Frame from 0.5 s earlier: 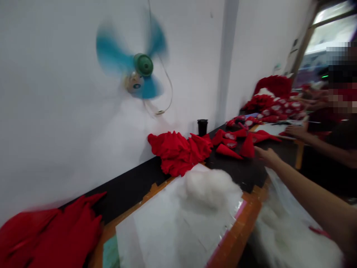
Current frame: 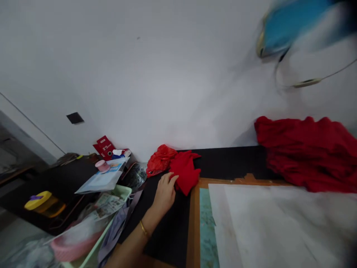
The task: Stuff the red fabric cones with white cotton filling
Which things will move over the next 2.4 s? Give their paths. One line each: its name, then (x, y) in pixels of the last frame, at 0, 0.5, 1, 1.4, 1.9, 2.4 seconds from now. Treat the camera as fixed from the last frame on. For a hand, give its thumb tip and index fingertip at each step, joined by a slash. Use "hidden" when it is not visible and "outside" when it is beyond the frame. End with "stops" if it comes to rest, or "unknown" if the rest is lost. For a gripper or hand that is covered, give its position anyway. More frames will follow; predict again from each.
red fabric cone: (184, 175) (198, 198) (214, 216) (231, 224) (244, 216) (262, 236)
left hand: (173, 187)/(179, 176) (194, 187)/(197, 186) (211, 203)/(213, 203) (225, 210)/(229, 207) (259, 227)/(264, 229) (258, 236)/(247, 212)

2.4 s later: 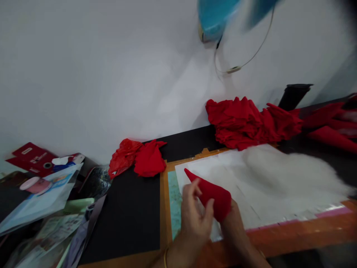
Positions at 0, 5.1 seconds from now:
red fabric cone: (211, 195) (212, 228)
left hand: (207, 196)/(199, 181) (202, 195)/(210, 196)

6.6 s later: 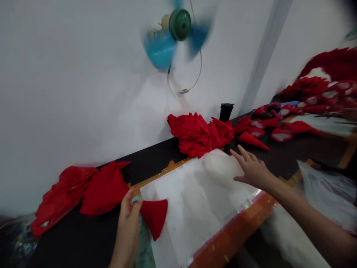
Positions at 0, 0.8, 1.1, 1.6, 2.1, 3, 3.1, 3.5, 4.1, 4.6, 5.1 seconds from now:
red fabric cone: (153, 214) (144, 218) stops
large mound of white cotton: (224, 167) (211, 160) (221, 164) (217, 163) (216, 166) stops
white cotton tuft: hidden hidden hidden (188, 176) (160, 179) (176, 192) (175, 193) (176, 195) stops
left hand: (140, 198)/(133, 190) (217, 197)/(207, 170) (209, 179)/(215, 178) (182, 184)/(184, 187) (158, 180)/(159, 183) (176, 202)/(175, 192) (169, 201)/(170, 196) (172, 204)/(177, 199) (166, 196)/(167, 198) (173, 198)/(176, 195) (172, 198)/(168, 190)
right hand: (236, 174)/(230, 154) (217, 180)/(211, 176) (225, 180)/(211, 164) (215, 166)/(209, 166) (215, 162)/(213, 151) (179, 193)/(181, 194) (180, 192)/(184, 196) (180, 196)/(180, 196) (183, 193)/(185, 194) (183, 194)/(180, 185) (184, 192)/(181, 194)

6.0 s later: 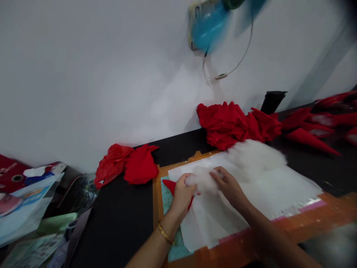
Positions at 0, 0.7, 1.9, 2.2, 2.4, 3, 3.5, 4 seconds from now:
red fabric cone: (172, 188) (172, 188) (172, 188) (172, 188) (172, 188) (172, 188) (172, 188) (181, 190)
large mound of white cotton: (257, 159) (257, 159) (253, 159) (259, 167) stops
white cotton tuft: (203, 181) (201, 182) (202, 177) (199, 175) (195, 175) (198, 177) (193, 178) (202, 176)
white cotton tuft: hidden hidden (191, 159) (194, 167) hidden hidden hidden hidden
left hand: (199, 185)/(195, 177) (200, 188)/(198, 176) (192, 159)/(193, 157) (187, 166)/(189, 163) (183, 169)/(185, 165) (189, 179)/(193, 171) (188, 181)/(190, 176) (189, 202)/(189, 199)
right hand: (211, 172)/(212, 177) (218, 176)/(217, 170) (253, 162)/(246, 152) (209, 173)/(203, 159) (200, 180)/(193, 163) (205, 180)/(204, 179) (199, 189)/(190, 177) (204, 177)/(199, 174)

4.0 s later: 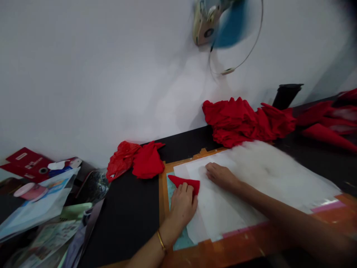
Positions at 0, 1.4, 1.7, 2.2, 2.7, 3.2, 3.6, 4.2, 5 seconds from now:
red fabric cone: (186, 185) (191, 179) (198, 179) (188, 183) (192, 185) (193, 185) (185, 184) (193, 187) (193, 188)
white cotton tuft: (208, 173) (202, 193) (210, 206) hidden hidden hidden (194, 198) hidden hidden
left hand: (194, 197)/(194, 194) (197, 186)/(200, 188) (205, 197)/(209, 199) (190, 179)/(187, 175) (202, 185)/(194, 176) (202, 190)/(192, 178) (184, 178)/(185, 177) (198, 185)/(194, 181) (204, 188)/(196, 181)
right hand: (209, 173)/(204, 170) (201, 188)/(198, 190) (204, 185)/(199, 188) (194, 192)/(190, 181) (202, 194)/(193, 184) (200, 194)/(194, 184) (195, 199)/(190, 188) (199, 199)/(190, 197) (200, 202)/(193, 207)

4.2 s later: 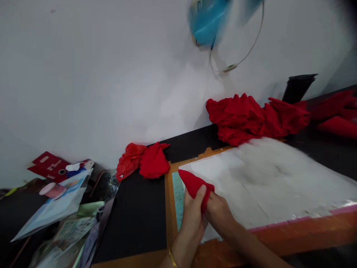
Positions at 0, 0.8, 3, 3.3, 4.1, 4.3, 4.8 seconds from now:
red fabric cone: (196, 186) (196, 186) (185, 191) (196, 192) (195, 191) (182, 186) (192, 193)
left hand: (201, 184)/(198, 180) (207, 186)/(200, 180) (172, 173)/(180, 176) (188, 178)/(184, 174) (177, 175)/(186, 171) (165, 173)/(176, 172) (176, 180)/(189, 179)
right hand: (204, 198)/(195, 196) (204, 201)/(199, 206) (199, 209)/(186, 208) (199, 204)/(187, 200) (201, 204)/(187, 197) (203, 205)/(193, 192) (199, 207)/(186, 201)

